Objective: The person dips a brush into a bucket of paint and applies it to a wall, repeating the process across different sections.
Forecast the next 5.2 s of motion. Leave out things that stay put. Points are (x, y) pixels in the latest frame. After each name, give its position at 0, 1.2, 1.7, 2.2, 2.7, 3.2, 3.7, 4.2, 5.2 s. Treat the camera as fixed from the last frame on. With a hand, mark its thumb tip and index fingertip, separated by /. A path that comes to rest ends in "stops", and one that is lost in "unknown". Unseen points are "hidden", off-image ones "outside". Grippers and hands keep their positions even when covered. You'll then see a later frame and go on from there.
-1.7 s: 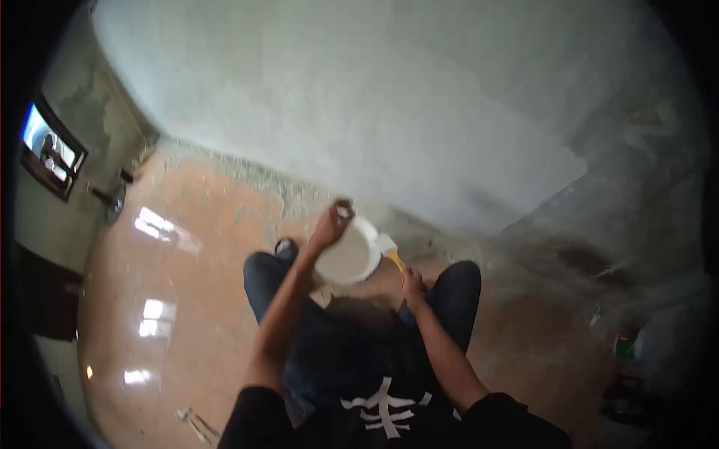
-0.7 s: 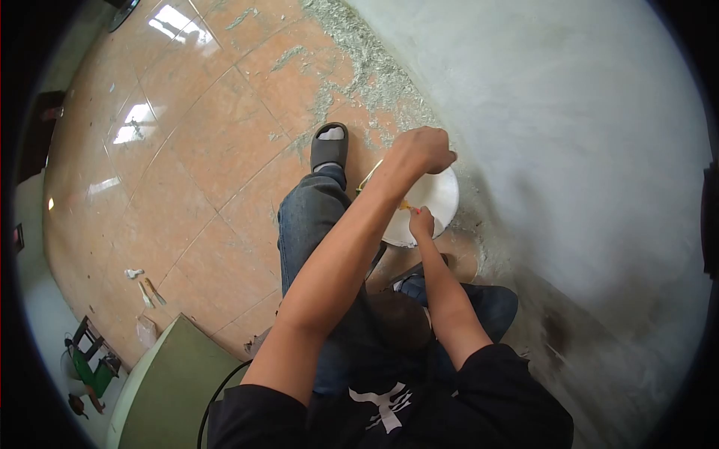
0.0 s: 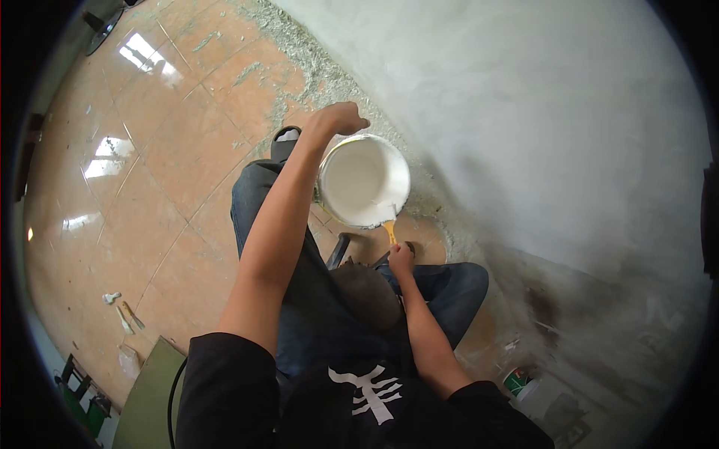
paintbrush with yellow and red handle: (389, 224) (388, 221) (379, 232) (379, 233) (385, 225) (381, 225) (379, 221) (378, 224) (640, 200)
right hand: (392, 245)/(396, 249) (385, 245)/(392, 249) (380, 258)/(384, 254) (378, 259)/(383, 255) (383, 249)/(388, 248) (380, 249)/(386, 250) (379, 243)/(385, 243) (382, 233)/(378, 244) (637, 239)/(630, 241)

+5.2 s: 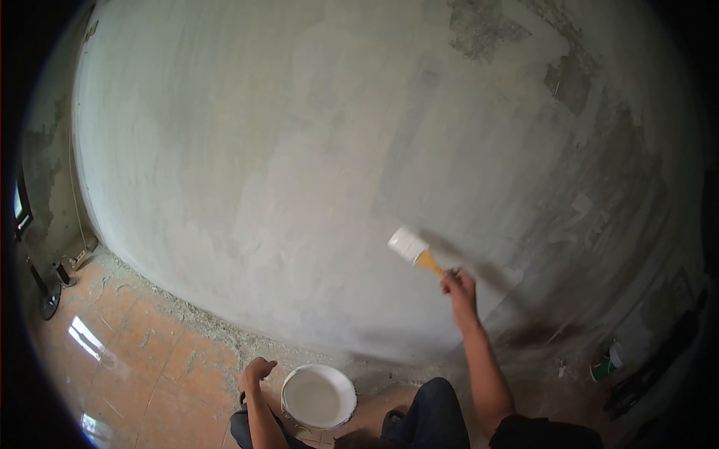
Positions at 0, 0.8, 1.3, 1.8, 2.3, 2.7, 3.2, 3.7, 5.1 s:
paintbrush with yellow and red handle: (424, 258) (443, 75) (420, 95) (401, 143) (405, 166) (444, 55) (422, 82) (408, 138) (415, 120)
right hand: (446, 272)/(446, 278) (458, 91)/(461, 90) (431, 114)/(430, 120) (409, 164)/(408, 173) (426, 180)/(421, 171) (461, 64)/(462, 59) (441, 95)/(443, 101) (419, 157)/(421, 166) (431, 101)/(437, 91)

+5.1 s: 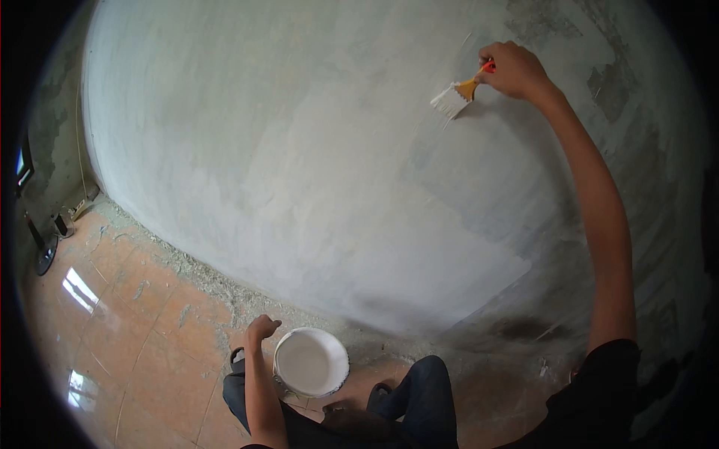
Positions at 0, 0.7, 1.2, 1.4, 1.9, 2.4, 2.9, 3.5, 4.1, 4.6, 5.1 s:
paintbrush with yellow and red handle: (464, 91) (515, 11) (479, 63) (460, 114) (423, 176) (466, 83) (416, 174) (463, 84) (511, 5) (535, 30) (511, 59)
right hand: (484, 75)/(491, 67) (536, 12)/(542, 9) (487, 83)/(490, 88) (465, 134)/(469, 142) (441, 176)/(443, 176) (486, 76)/(492, 73) (433, 163)/(441, 157) (483, 71)/(489, 61) outside (557, 25)/(567, 25) (539, 72)/(542, 85)

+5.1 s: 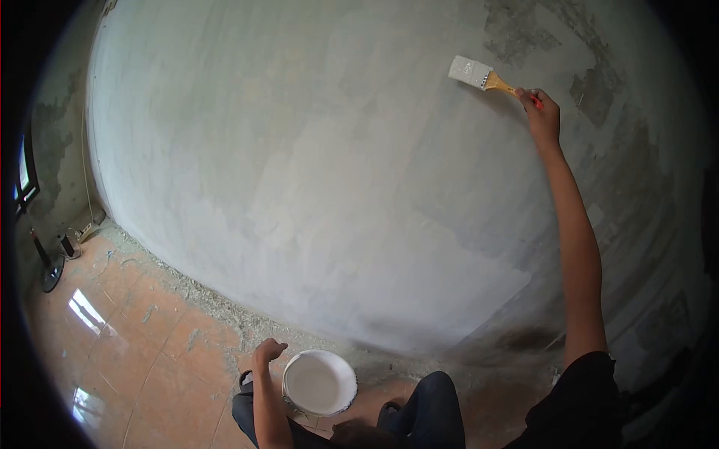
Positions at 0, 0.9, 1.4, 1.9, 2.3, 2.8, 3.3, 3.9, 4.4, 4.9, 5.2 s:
paintbrush with yellow and red handle: (492, 81) (502, 85) (470, 72) (439, 151) (489, 69) (462, 79) (430, 148) (443, 157) (441, 133) (400, 233) (411, 200)
right hand: (519, 90)/(524, 102) (527, 94)/(532, 105) (478, 92)/(478, 92) (436, 173)/(437, 172) (478, 88)/(483, 86) (463, 100)/(461, 99) (430, 172)/(431, 173) (445, 182)/(445, 180) (440, 158)/(441, 158) (404, 253)/(406, 250) (415, 196)/(421, 192)

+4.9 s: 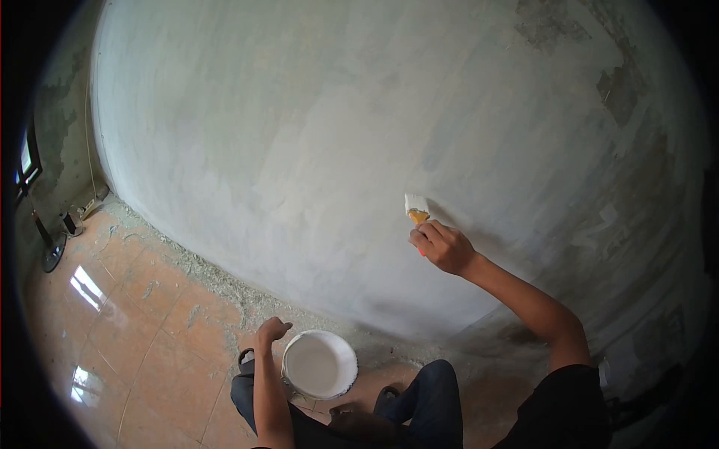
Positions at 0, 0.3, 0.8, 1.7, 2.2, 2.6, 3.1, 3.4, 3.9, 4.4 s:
paintbrush with yellow and red handle: (418, 216) (431, 180) (505, 43) (478, 72) (471, 104) (453, 145) (471, 140) (468, 118) (466, 120) (462, 146)
right hand: (421, 236)/(423, 233) (436, 177)/(443, 173) (513, 26)/(521, 26) (478, 91)/(486, 82) (467, 129)/(473, 123) (451, 169)/(456, 167) (487, 142)/(492, 139) (484, 107)/(488, 106) (479, 107)/(486, 107) (477, 134)/(483, 133)

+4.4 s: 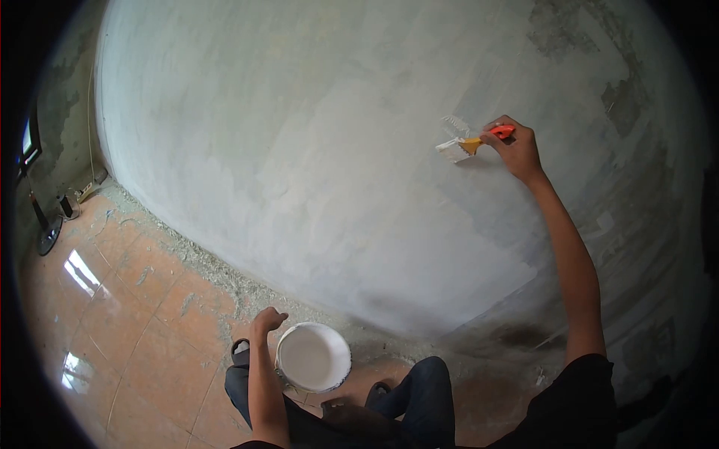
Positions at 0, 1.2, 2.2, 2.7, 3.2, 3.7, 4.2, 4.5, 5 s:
paintbrush with yellow and red handle: (470, 145) (436, 193) (479, 113) (458, 123) (446, 183) (517, 48) (438, 187) (484, 140) (436, 211)
right hand: (485, 134)/(490, 133) (434, 216)/(439, 214) (479, 133)/(480, 128) (458, 146)/(459, 146) (445, 203)/(448, 201) (516, 66)/(521, 62) (441, 212)/(443, 208) (481, 168)/(481, 166) (439, 234)/(442, 232)

